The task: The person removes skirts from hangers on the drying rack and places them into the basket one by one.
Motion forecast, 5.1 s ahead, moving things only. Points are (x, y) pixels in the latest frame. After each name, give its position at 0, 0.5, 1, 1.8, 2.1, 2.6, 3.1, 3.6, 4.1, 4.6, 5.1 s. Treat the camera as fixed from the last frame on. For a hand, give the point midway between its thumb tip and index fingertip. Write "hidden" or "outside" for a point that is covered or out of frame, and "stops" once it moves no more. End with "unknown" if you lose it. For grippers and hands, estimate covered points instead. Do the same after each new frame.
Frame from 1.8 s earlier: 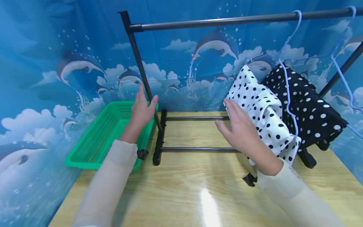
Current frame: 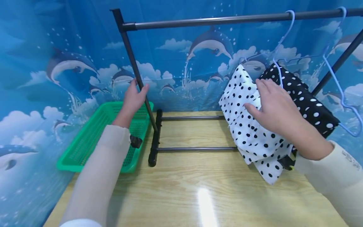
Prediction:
white skirt with black polka dots: (254, 126) (254, 126) (254, 126) (254, 126) (254, 126) (254, 126) (254, 126) (251, 119) (249, 119) (250, 119) (246, 119)
right hand: (252, 90) (268, 83) (276, 80) (279, 81) (279, 83) (277, 91) (278, 87) (281, 90) (281, 90) (280, 90) (277, 90)

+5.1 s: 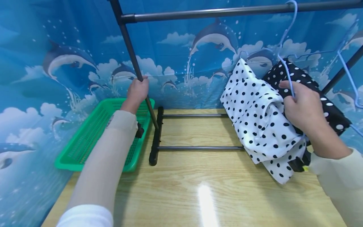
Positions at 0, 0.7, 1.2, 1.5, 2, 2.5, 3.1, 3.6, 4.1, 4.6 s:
white skirt with black polka dots: (261, 122) (258, 121) (254, 120) (250, 122) (243, 128) (238, 131) (234, 133) (232, 134) (229, 136) (224, 135)
light blue wire hanger: (279, 56) (274, 54) (270, 53) (264, 56) (254, 64) (247, 68) (240, 71) (238, 72) (235, 75) (228, 76)
right hand: (286, 88) (282, 87) (279, 88) (275, 92) (266, 100) (259, 103) (254, 106) (251, 107) (247, 109) (238, 111)

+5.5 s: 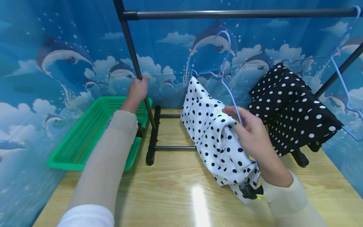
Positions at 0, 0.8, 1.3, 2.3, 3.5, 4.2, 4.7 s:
white skirt with black polka dots: (216, 137) (213, 139) (212, 139) (208, 141) (206, 141) stops
light blue wire hanger: (222, 81) (219, 83) (215, 84) (212, 84) (210, 84) stops
left hand: (146, 77) (146, 81) (144, 81) (134, 70) (164, 106) (175, 125) (175, 129)
right hand: (231, 115) (228, 118) (225, 119) (223, 120) (221, 121) stops

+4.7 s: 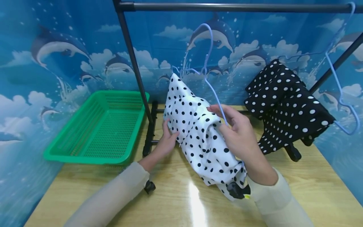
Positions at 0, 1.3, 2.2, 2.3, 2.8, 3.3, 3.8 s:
light blue wire hanger: (205, 79) (207, 79) (209, 76) (212, 75) (214, 78) (212, 79) (211, 80)
left hand: (172, 124) (172, 123) (168, 120) (168, 121) (170, 121) (178, 121) (183, 126)

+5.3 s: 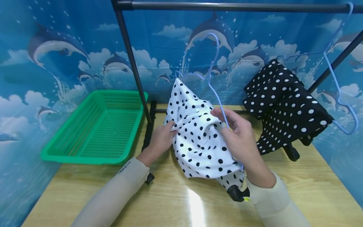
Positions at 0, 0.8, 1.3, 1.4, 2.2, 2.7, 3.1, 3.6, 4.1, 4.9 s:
light blue wire hanger: (209, 84) (206, 86) (206, 86) (208, 85) (220, 85) (228, 86) (231, 86) (233, 87) stops
left hand: (176, 129) (176, 138) (175, 139) (175, 138) (175, 136) (173, 135) (172, 134) (170, 133) (169, 132) (167, 134)
right hand: (219, 118) (217, 120) (216, 120) (217, 120) (226, 119) (231, 119) (234, 119) (235, 119) stops

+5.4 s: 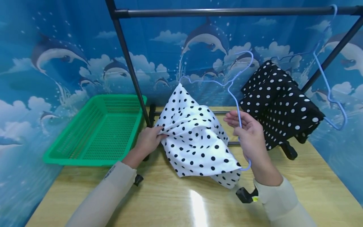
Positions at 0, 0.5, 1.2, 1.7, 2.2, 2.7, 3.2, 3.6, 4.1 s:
white skirt with black polka dots: (195, 135) (194, 135) (193, 133) (193, 131) (194, 131) (194, 129) stops
light blue wire hanger: (229, 89) (227, 89) (229, 85) (233, 84) (234, 84) (237, 84) (238, 83) (241, 83) (242, 83)
left hand: (165, 134) (164, 134) (162, 132) (160, 133) (160, 133) (159, 131) stops
right hand: (233, 120) (231, 120) (232, 116) (234, 114) (237, 114) (239, 113) (241, 113) (244, 113) (245, 112)

